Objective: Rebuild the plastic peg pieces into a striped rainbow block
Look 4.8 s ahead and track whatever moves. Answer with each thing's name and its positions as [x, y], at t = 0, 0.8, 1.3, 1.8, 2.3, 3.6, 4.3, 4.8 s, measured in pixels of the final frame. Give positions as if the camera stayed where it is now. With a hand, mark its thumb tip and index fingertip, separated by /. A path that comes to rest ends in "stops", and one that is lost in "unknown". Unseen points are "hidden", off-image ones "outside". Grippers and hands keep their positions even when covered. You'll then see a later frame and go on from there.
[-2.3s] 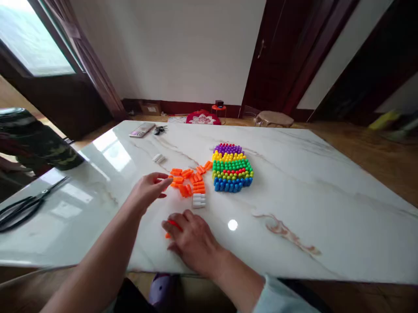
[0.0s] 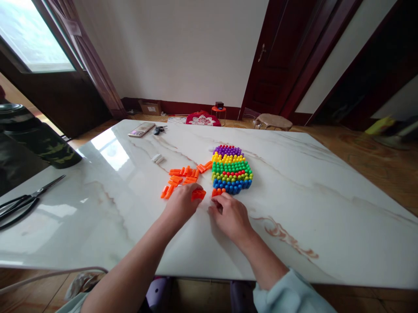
orange peg piece: [199, 194] [213, 195] [244, 192] [238, 198] [233, 194] stops
orange peg piece: [175, 181] [175, 181] [175, 181] [175, 181] [175, 181] [175, 182] [167, 182] [205, 192]
orange peg piece: [167, 192] [167, 192] [167, 192] [167, 192] [167, 192] hidden hidden [192, 206]
left hand: [198, 198]/[202, 191] [221, 202]/[212, 197] [207, 202]/[205, 199] [209, 204]/[208, 197] [211, 206]/[211, 203] [169, 195]/[181, 177] [166, 187]/[169, 177] [201, 189]/[210, 193]
right hand: [213, 207]/[211, 202] [213, 202]/[216, 199] [250, 194]/[246, 190] [243, 200]/[249, 195] [238, 197]/[242, 197] [224, 207]/[225, 212] [220, 209]/[220, 214] [214, 199]/[212, 191]

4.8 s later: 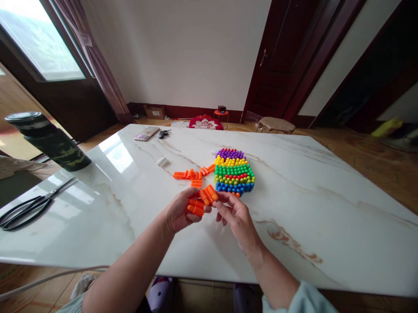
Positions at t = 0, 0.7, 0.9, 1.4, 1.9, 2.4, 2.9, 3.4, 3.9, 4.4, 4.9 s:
orange peg piece: [208, 195] [222, 203] [254, 186] [249, 196] stops
orange peg piece: [195, 208] [208, 217] [204, 214] [198, 198] [198, 191] [200, 187] [226, 192] [227, 202] [267, 186] [256, 194] [256, 196]
left hand: [204, 191]/[213, 195] [222, 193]/[221, 212] [217, 191]/[219, 204] [198, 182]/[205, 184] [196, 180]/[201, 180] [197, 179]/[201, 176] [227, 197]/[231, 188] [226, 197]/[226, 187] [225, 196]/[222, 194] [231, 221]/[235, 218] [205, 187]/[198, 166]
right hand: [217, 201]/[215, 194] [226, 207]/[222, 201] [252, 193]/[252, 187] [256, 203]/[253, 189] [245, 199]/[248, 189] [246, 199]/[251, 186] [232, 197]/[227, 185] [222, 209]/[222, 190] [259, 191]/[264, 180] [253, 200]/[257, 188] [238, 199]/[234, 191]

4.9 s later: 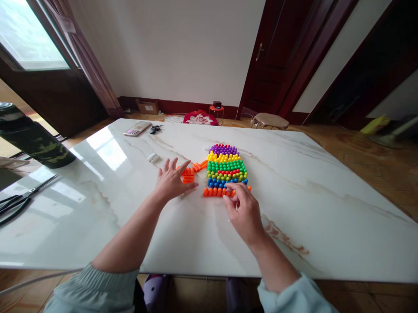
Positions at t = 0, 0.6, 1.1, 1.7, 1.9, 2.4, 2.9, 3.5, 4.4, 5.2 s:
orange peg piece: hidden hidden hidden [189, 168] [197, 182] [211, 191] [220, 201] [210, 204] [210, 195] hidden
orange peg piece: hidden [185, 177] [179, 174] [179, 173] [183, 183] [195, 194] [190, 192] [199, 202] [199, 195] [208, 201]
left hand: [197, 183]/[190, 162] [185, 182]/[189, 171] [181, 178]/[184, 171] [177, 164]/[189, 166] [183, 173]/[198, 179] [195, 176]/[209, 185] [203, 198]/[200, 197] [204, 207]/[202, 206] [201, 199]/[200, 199] [205, 186]/[219, 192]
right hand: [229, 195]/[225, 186] [213, 205]/[206, 194] [209, 206]/[203, 195] [197, 201]/[201, 185] [203, 194]/[208, 181] [211, 191]/[214, 183] [224, 200]/[218, 196] [212, 216]/[214, 221] [210, 210]/[208, 207] [209, 208]/[209, 187]

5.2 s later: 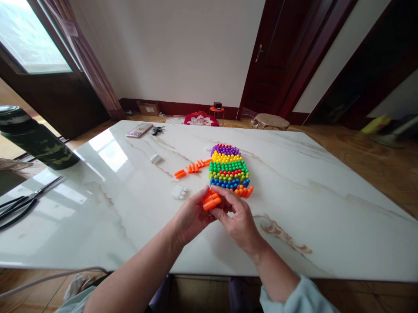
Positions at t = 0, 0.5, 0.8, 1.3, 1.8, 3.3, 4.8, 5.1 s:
orange peg piece: [211, 202] [223, 200] [239, 207] [226, 197] stops
orange peg piece: hidden hidden hidden hidden hidden [208, 177] [236, 198] [236, 198]
orange peg piece: hidden hidden hidden hidden hidden [202, 192] [194, 189] [195, 190]
left hand: [208, 187]/[221, 193] [221, 197]/[225, 214] [211, 207]/[206, 218] [226, 217]/[228, 215] [214, 203]/[214, 205] [205, 179]/[211, 190] [192, 180]/[197, 185] [193, 181]/[199, 186]
right hand: [212, 208]/[211, 188] [224, 203]/[221, 198] [237, 207]/[234, 208] [236, 205]/[240, 211] [230, 206]/[232, 211] [227, 197]/[225, 186] [245, 204]/[248, 208] [239, 205]/[237, 206]

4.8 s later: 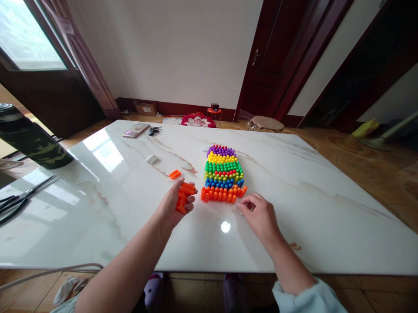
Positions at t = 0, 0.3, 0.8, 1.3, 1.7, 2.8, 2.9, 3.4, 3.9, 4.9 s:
orange peg piece: [189, 189] [190, 190] [206, 201] [211, 203] [213, 205] [246, 195] [244, 201] [239, 197] stops
orange peg piece: [182, 203] [182, 204] [192, 212] [193, 214] [197, 217] [177, 198] [180, 199] [181, 199] [183, 198] [215, 188]
left hand: [187, 180]/[192, 185] [188, 180]/[194, 185] [207, 187]/[211, 196] [212, 191]/[212, 199] [217, 196]/[215, 203] [187, 178]/[187, 178] [188, 179]/[188, 179] [190, 181]/[191, 180] [185, 177]/[191, 176] [214, 188]/[213, 188]
right hand: [239, 203]/[241, 207] [232, 204]/[231, 206] [219, 203]/[220, 201] [205, 208]/[207, 198] [208, 209]/[212, 201] [249, 195]/[250, 192] [248, 201]/[248, 198] [241, 202]/[243, 205] [237, 204]/[238, 206] [211, 191]/[213, 186]

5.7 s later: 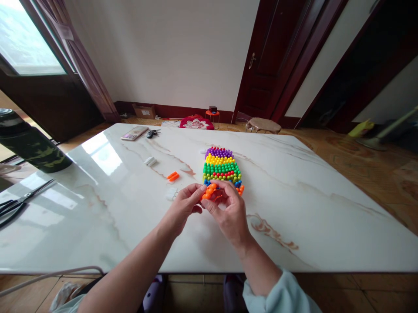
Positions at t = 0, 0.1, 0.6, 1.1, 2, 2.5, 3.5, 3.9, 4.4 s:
orange peg piece: [210, 192] [210, 192] [249, 193] [244, 198] stops
orange peg piece: [173, 177] [173, 177] [173, 177] [173, 177] [173, 177] [175, 178] [224, 209] [213, 202] [213, 202]
left hand: [208, 187]/[208, 195] [210, 188]/[209, 196] [183, 172]/[184, 177] [183, 173]/[184, 177] [180, 180]/[182, 174] [182, 181]/[183, 181] [202, 216]/[199, 217] [207, 222]/[211, 217] [203, 216]/[205, 210]
right hand: [204, 200]/[211, 182] [206, 199]/[213, 183] [245, 198]/[251, 188] [241, 202]/[246, 192] [246, 194]/[254, 187] [221, 201]/[221, 190] [223, 211]/[222, 209] [220, 211]/[222, 216] [214, 214]/[211, 211]

